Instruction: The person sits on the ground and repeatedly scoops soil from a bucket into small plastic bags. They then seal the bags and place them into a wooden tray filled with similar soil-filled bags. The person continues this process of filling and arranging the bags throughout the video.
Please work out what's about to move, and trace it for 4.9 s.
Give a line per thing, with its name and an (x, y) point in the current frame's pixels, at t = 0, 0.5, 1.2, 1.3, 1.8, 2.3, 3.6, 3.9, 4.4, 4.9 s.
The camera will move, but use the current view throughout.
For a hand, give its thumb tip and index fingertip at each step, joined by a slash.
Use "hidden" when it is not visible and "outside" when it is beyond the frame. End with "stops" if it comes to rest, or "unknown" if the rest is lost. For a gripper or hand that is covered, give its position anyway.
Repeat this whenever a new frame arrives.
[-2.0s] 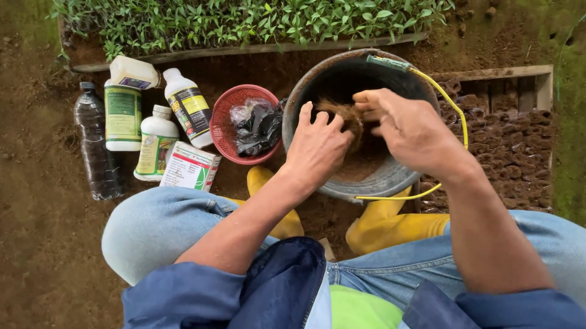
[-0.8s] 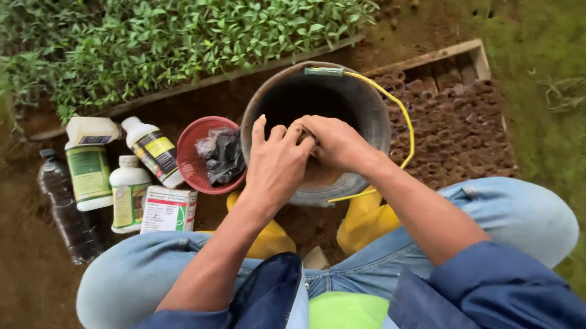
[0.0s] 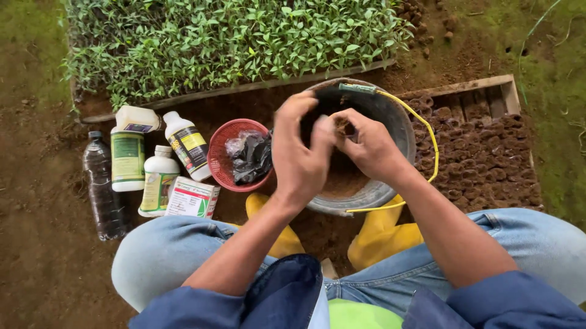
small soil-filled plastic bag: (345, 128) (329, 134) (326, 143) (323, 136) (317, 135) (312, 137) (334, 152) (335, 154) (327, 145) (323, 141)
left hand: (324, 121)/(322, 111) (309, 117)/(334, 123) (304, 115)/(334, 134) (303, 114)/(331, 132) (296, 109)/(328, 129) (292, 116)/(329, 124) (320, 131)/(331, 153) (321, 129)/(336, 147) (311, 121)/(334, 141) (307, 118)/(325, 143)
right hand: (333, 134)/(327, 120) (319, 144)/(315, 124) (333, 135)/(328, 131) (335, 136)/(329, 132) (335, 130)/(313, 132) (325, 169)/(330, 152) (366, 90)/(346, 117) (363, 100)/(341, 125) (356, 132)/(328, 137) (345, 130)/(317, 136)

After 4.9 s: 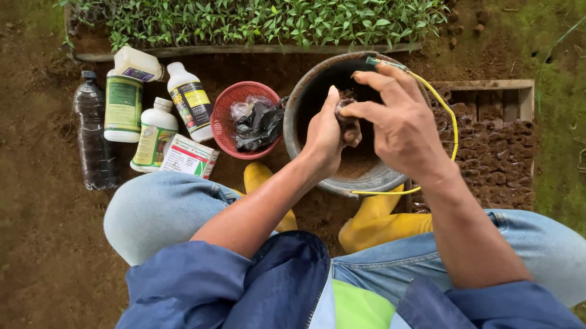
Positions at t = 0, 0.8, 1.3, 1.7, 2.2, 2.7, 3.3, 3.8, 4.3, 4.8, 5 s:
left hand: (333, 88)/(350, 117) (332, 82)/(360, 112) (323, 76)/(354, 103) (326, 81)/(356, 102) (331, 85)/(356, 106) (330, 89)/(352, 111) (339, 91)/(352, 111) (340, 84)/(360, 111) stops
right hand: (377, 104)/(346, 106) (385, 101)/(353, 101) (338, 160)/(349, 158) (328, 166)/(335, 166) (314, 164)/(319, 162) (384, 107)/(373, 100) (379, 108)/(359, 99) (384, 111)/(353, 110) (391, 107)/(359, 114) (393, 105)/(360, 110) (389, 108)/(358, 114)

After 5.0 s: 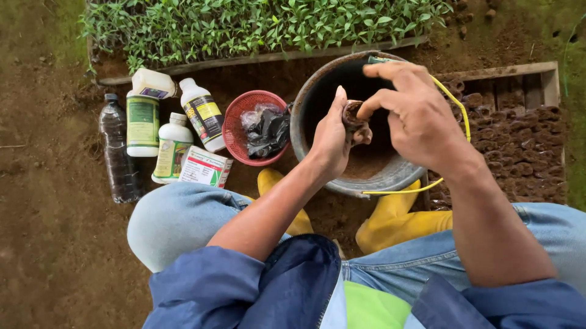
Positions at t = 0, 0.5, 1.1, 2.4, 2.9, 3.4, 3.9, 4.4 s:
small soil-filled plastic bag: (354, 116) (359, 121) (360, 122) (354, 105) (373, 108) (503, 63) (514, 74) (481, 77)
left hand: (342, 87)/(362, 111) (351, 91)/(369, 117) (350, 91)/(366, 115) (339, 79)/(371, 90) (339, 82)/(387, 79) (386, 81)/(399, 82) (370, 87)/(379, 86) (367, 83)/(372, 84)
right hand: (393, 109)/(361, 117) (384, 107)/(365, 78) (397, 99)/(365, 99) (384, 103)/(373, 71) (366, 119)/(382, 84) (490, 80)/(485, 57) (509, 84)/(511, 69) (488, 86)/(484, 70)

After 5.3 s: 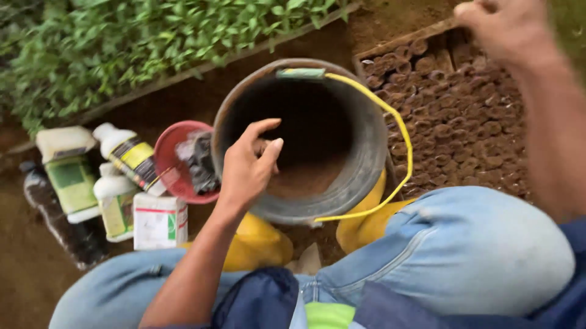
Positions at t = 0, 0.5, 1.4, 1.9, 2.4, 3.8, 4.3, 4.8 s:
small clear plastic bag: hidden hidden hidden (168, 123) (277, 165) (298, 146) (283, 153) (278, 152)
left hand: (279, 143)/(279, 123) (225, 180)/(221, 148) (191, 132)/(190, 137) (163, 129)/(171, 133) (267, 159)/(271, 158) (280, 164)/(288, 161) (274, 158)/(278, 149) (265, 155)/(271, 150)
right hand: (457, 14)/(470, 23) (294, 167)/(302, 160) (330, 156)/(318, 131) (311, 166)/(304, 141) (285, 177)/(284, 161) (305, 135)/(308, 135) (292, 152)/(294, 152) (289, 155)/(292, 154)

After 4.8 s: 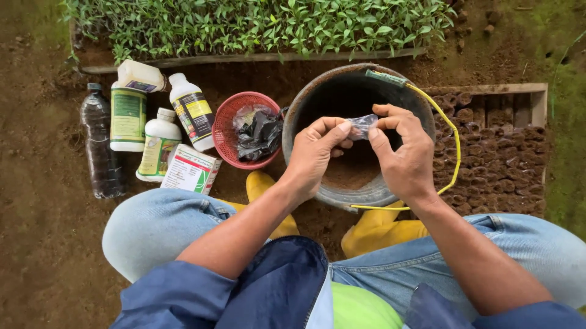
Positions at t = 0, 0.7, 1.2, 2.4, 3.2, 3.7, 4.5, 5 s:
small clear plastic bag: (362, 127) (363, 137) (365, 139) (365, 144) (366, 136) (371, 130) (367, 135) (367, 136)
left hand: (349, 127)/(351, 127) (350, 130)/(350, 130) (354, 131)/(354, 132) (352, 131)/(353, 135) (359, 126)/(364, 134) (345, 115)/(366, 117) (330, 102)/(364, 125) (340, 108)/(366, 137)
right hand: (373, 130)/(375, 130) (370, 133)/(361, 125) (372, 135)/(369, 130) (364, 139)/(365, 140) (380, 125)/(378, 127) (385, 122)/(384, 124) (380, 126)/(377, 127) (378, 127)/(376, 128)

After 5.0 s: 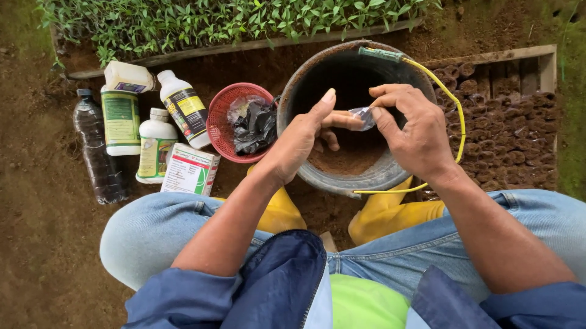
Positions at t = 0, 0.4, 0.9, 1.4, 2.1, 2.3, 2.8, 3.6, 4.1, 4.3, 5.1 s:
small clear plastic bag: (363, 119) (360, 119) (329, 96) (320, 100) (337, 115) (341, 119) (343, 120) (343, 119) (324, 112) (316, 109) (341, 114)
left hand: (331, 91)/(362, 120) (336, 91)/(358, 108) (334, 103)/(335, 93) (311, 118)/(325, 109) (323, 130)/(335, 125) (328, 133)/(335, 132) (334, 131)/(341, 134) (331, 131)/(336, 130) (323, 128)/(327, 126) (316, 126)/(319, 122) (332, 131)/(338, 126)
right hand: (374, 108)/(372, 109) (372, 106)/(371, 109) (345, 112)/(356, 91) (303, 141)/(312, 131) (353, 106)/(357, 120) (374, 65)/(375, 86) (378, 57)/(363, 93) (374, 113)/(343, 111) (366, 109)/(342, 110) (358, 143)/(365, 137) (337, 153)/(337, 147)

